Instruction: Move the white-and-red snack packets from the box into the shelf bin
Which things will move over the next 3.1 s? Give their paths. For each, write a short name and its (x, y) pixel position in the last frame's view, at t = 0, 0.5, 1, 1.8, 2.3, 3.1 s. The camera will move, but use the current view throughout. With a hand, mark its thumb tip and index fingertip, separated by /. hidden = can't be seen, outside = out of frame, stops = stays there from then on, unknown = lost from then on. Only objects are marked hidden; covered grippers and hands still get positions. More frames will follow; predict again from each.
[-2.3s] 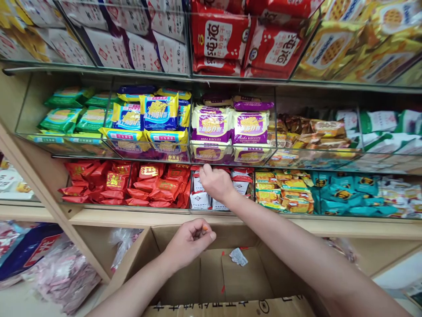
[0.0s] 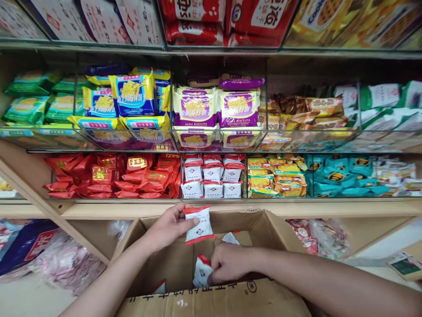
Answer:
white-and-red snack packet: (198, 225) (189, 237) (193, 261) (193, 260) (190, 229) (193, 205)
white-and-red snack packet: (202, 273) (212, 226) (212, 227) (191, 170) stops
left hand: (200, 220)/(196, 213) (198, 220)/(196, 217) (213, 240)/(212, 241) (212, 240)/(206, 237) (197, 211)/(195, 204) (191, 203)/(188, 196)
right hand: (215, 279)/(225, 278) (219, 220)/(226, 212) (216, 226)/(216, 206) (199, 173)/(196, 174) (198, 196)/(199, 193) (194, 209)/(195, 195)

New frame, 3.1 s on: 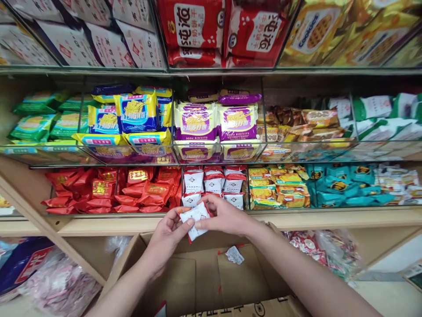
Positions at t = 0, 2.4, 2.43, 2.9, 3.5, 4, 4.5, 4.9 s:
white-and-red snack packet: (196, 220) (215, 181) stops
left hand: (194, 218)/(190, 210) (167, 316)/(177, 314) outside/(177, 313) outside (173, 316)/(179, 310) (178, 312)/(184, 311) (178, 312)/(185, 310) (179, 309)/(187, 307)
right hand: (197, 224)/(197, 209) (225, 177)/(216, 175) (226, 176)/(217, 175) (224, 179)/(216, 177) (237, 194)/(234, 187) (239, 180)/(237, 181) (237, 180)/(234, 179) (236, 185)/(230, 182)

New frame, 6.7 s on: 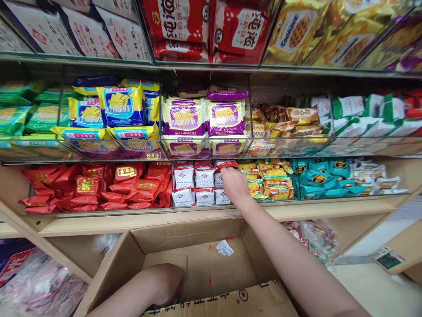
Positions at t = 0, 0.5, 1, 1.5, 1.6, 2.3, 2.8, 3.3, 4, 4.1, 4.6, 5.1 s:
right hand: (228, 175)/(223, 176) (216, 178)/(223, 185) (218, 176)/(223, 179) (220, 179)/(225, 183) (219, 181)/(225, 185) (216, 191)/(225, 197) (221, 183)/(225, 183) (225, 180)/(222, 175) (224, 181)/(225, 177) (224, 181)/(225, 178) (226, 183)/(221, 176) (223, 184)/(222, 182)

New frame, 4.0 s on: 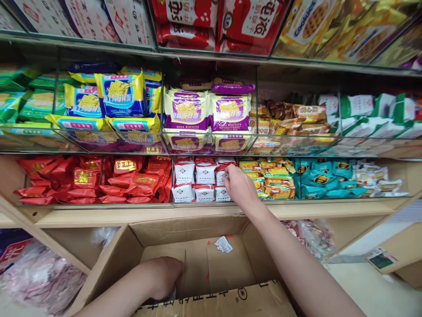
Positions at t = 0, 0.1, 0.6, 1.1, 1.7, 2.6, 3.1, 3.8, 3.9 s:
white-and-red snack packet: hidden hidden hidden (170, 296) (197, 233) (222, 190) (223, 192) stops
left hand: (167, 291)/(179, 290) (167, 290)/(179, 290) (166, 290)/(179, 290) (167, 291)/(178, 292) (189, 218)/(184, 221) (194, 222)/(189, 218) (194, 227)/(191, 220) (196, 233)/(193, 230) (196, 234)/(193, 231)
right hand: (225, 178)/(226, 174) (225, 178)/(225, 175) (226, 180)/(221, 173) (224, 181)/(222, 179) (199, 222)/(196, 215) (228, 193)/(220, 181) (230, 188)/(224, 183) (218, 189)/(218, 184) (218, 189)/(218, 183)

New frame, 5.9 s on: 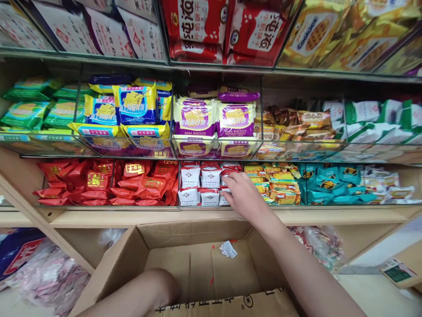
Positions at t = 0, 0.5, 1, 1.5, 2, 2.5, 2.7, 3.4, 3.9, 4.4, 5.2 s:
white-and-red snack packet: hidden hidden hidden (192, 224) (191, 214) (187, 205) (187, 203) (227, 167) (232, 166) (229, 165) (228, 166)
right hand: (222, 193)/(220, 185) (193, 316)/(203, 310) (191, 290)/(194, 284) (197, 230)/(193, 215) (196, 205)/(196, 211) (194, 214)/(199, 200) (192, 223)/(190, 216) (239, 177)/(233, 174) (241, 172)/(237, 177) (235, 170)/(230, 172) (236, 170)/(234, 166)

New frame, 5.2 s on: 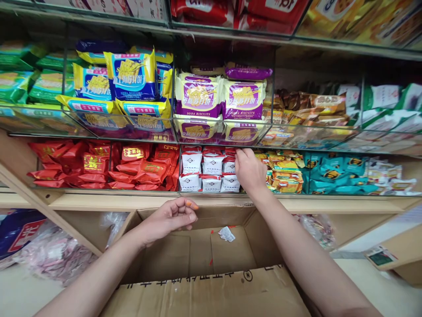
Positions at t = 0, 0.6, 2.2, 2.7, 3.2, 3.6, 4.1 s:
white-and-red snack packet: hidden hidden hidden hidden hidden (200, 212) (193, 201)
left hand: (198, 216)/(197, 211) (201, 232)/(201, 225) (207, 269)/(210, 265) unknown
right hand: (238, 156)/(236, 152) (233, 161)/(230, 158) (212, 299)/(211, 294) unknown

